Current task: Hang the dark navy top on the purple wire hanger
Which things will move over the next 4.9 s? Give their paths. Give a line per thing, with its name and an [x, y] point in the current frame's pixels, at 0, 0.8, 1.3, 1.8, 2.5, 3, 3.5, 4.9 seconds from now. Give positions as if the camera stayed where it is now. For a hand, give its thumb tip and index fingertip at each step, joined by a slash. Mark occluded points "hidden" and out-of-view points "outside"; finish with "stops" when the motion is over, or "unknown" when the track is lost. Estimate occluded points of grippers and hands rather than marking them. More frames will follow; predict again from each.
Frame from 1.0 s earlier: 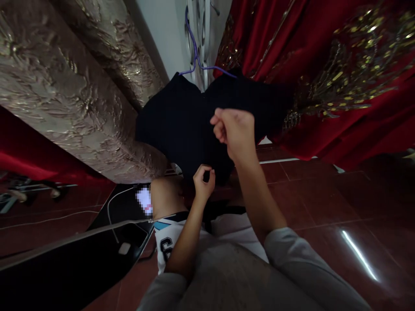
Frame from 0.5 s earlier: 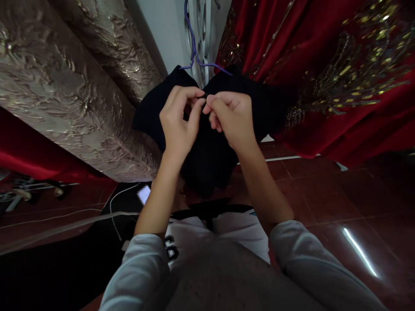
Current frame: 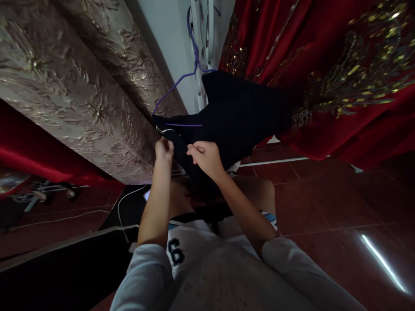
dark navy top: [220, 125] [204, 174] [203, 163] [205, 155] [225, 139] [220, 131] [220, 139] [212, 141]
purple wire hanger: [197, 71] [197, 71] [197, 71] [204, 68] [199, 65] [202, 67] [161, 84] [217, 66]
left hand: [172, 134]/[171, 138] [190, 153]/[199, 160] [169, 164]/[166, 168] [171, 107]/[168, 100] [172, 95]/[172, 97] [165, 101]/[163, 91] [174, 93]/[174, 93] [187, 165]/[181, 159]
right hand: [190, 146]/[191, 157] [207, 147]/[208, 155] [211, 116]/[220, 126] unknown

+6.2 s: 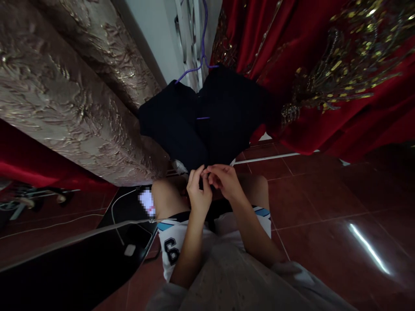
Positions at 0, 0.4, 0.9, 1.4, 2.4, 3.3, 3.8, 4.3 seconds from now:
dark navy top: [204, 125] [201, 130] [207, 143] [210, 121] [209, 165] [202, 154] [215, 133] [213, 137]
left hand: [204, 175]/[205, 167] [209, 173]/[208, 170] [213, 103]/[208, 100] [155, 124]/[154, 131] [195, 166]/[195, 165] [165, 108]/[171, 101] [161, 91]/[160, 89] [159, 103]/[158, 91]
right hand: [208, 168]/[205, 173] [213, 105]/[211, 113] [212, 97]/[212, 112] [192, 139]/[198, 147] [210, 129]/[202, 129] [223, 124]/[218, 125] [264, 84]/[262, 91] [263, 95]/[247, 106]

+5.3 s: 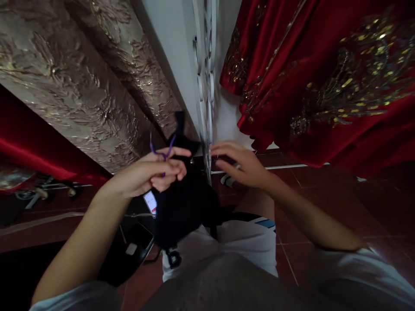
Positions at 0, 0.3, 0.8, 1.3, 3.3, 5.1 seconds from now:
dark navy top: [183, 200] [186, 176] [211, 137] [216, 134] [218, 135] hidden
purple wire hanger: [163, 158] [164, 140] [197, 75] stops
left hand: [179, 167]/[193, 156] [167, 144]/[171, 133] [193, 155]/[198, 135] [212, 173]/[198, 164] [173, 138]/[173, 143] unknown
right hand: [218, 165]/[206, 155] [223, 142]/[223, 147] [296, 74]/[283, 86] [224, 169]/[222, 181] [201, 151]/[202, 161] [212, 199]/[214, 204]

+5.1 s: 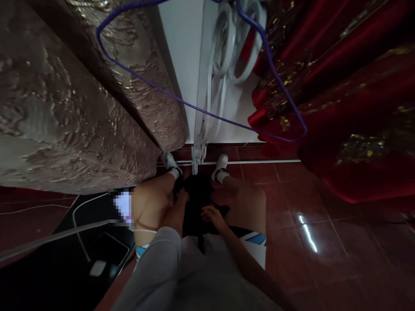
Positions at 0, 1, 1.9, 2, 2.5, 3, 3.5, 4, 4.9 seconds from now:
dark navy top: hidden hidden [223, 239] [241, 252] [210, 251] [219, 242] [200, 235] [185, 193] [228, 183]
purple wire hanger: [217, 13] [217, 13] [217, 13] [217, 13] [217, 13] [217, 13] [217, 13] [217, 13] [239, 20]
right hand: [203, 208]/[203, 210] [197, 188]/[196, 185] [253, 193]/[242, 181] [297, 186]/[278, 178] [214, 237]/[209, 225] [243, 230]/[251, 228] [237, 201]/[240, 191] [214, 129]/[206, 115] [318, 165]/[383, 111]

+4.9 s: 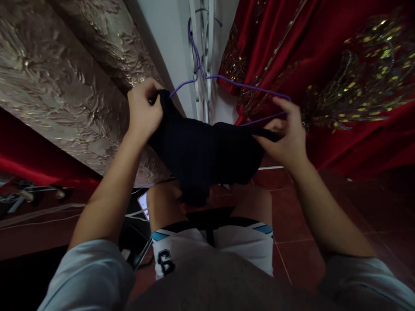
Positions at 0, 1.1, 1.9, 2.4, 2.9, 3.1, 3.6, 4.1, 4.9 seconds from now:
dark navy top: [204, 154] [215, 139] [175, 228] [202, 144] [205, 152] [205, 148] [213, 134] [212, 134] [207, 135]
purple wire hanger: [200, 77] [196, 70] [185, 147] [220, 50] [215, 76] stops
left hand: [160, 96]/[163, 98] [172, 113]/[167, 94] [221, 140]/[220, 143] [146, 140]/[164, 136] [172, 172]/[168, 165] [173, 174]/[171, 170] [216, 176]/[208, 184] [212, 183]/[213, 183] [213, 168]/[216, 164]
right hand: [254, 137]/[270, 103] [305, 68]/[267, 78] unknown

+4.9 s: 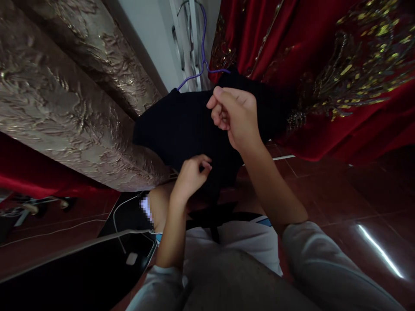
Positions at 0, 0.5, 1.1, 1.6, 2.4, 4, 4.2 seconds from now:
dark navy top: [201, 134] [210, 128] [214, 149] [205, 178] [202, 162] [214, 143] [213, 143]
purple wire hanger: [205, 71] [205, 71] [205, 71] [205, 71] [210, 68] [197, 76] [194, 73]
left hand: [211, 167]/[214, 163] [146, 85]/[151, 91] [176, 143]/[175, 145] unknown
right hand: [213, 78]/[207, 109] [205, 132]/[206, 144] [226, 153]/[226, 156] [196, 162]/[199, 166] [225, 123]/[233, 131] unknown

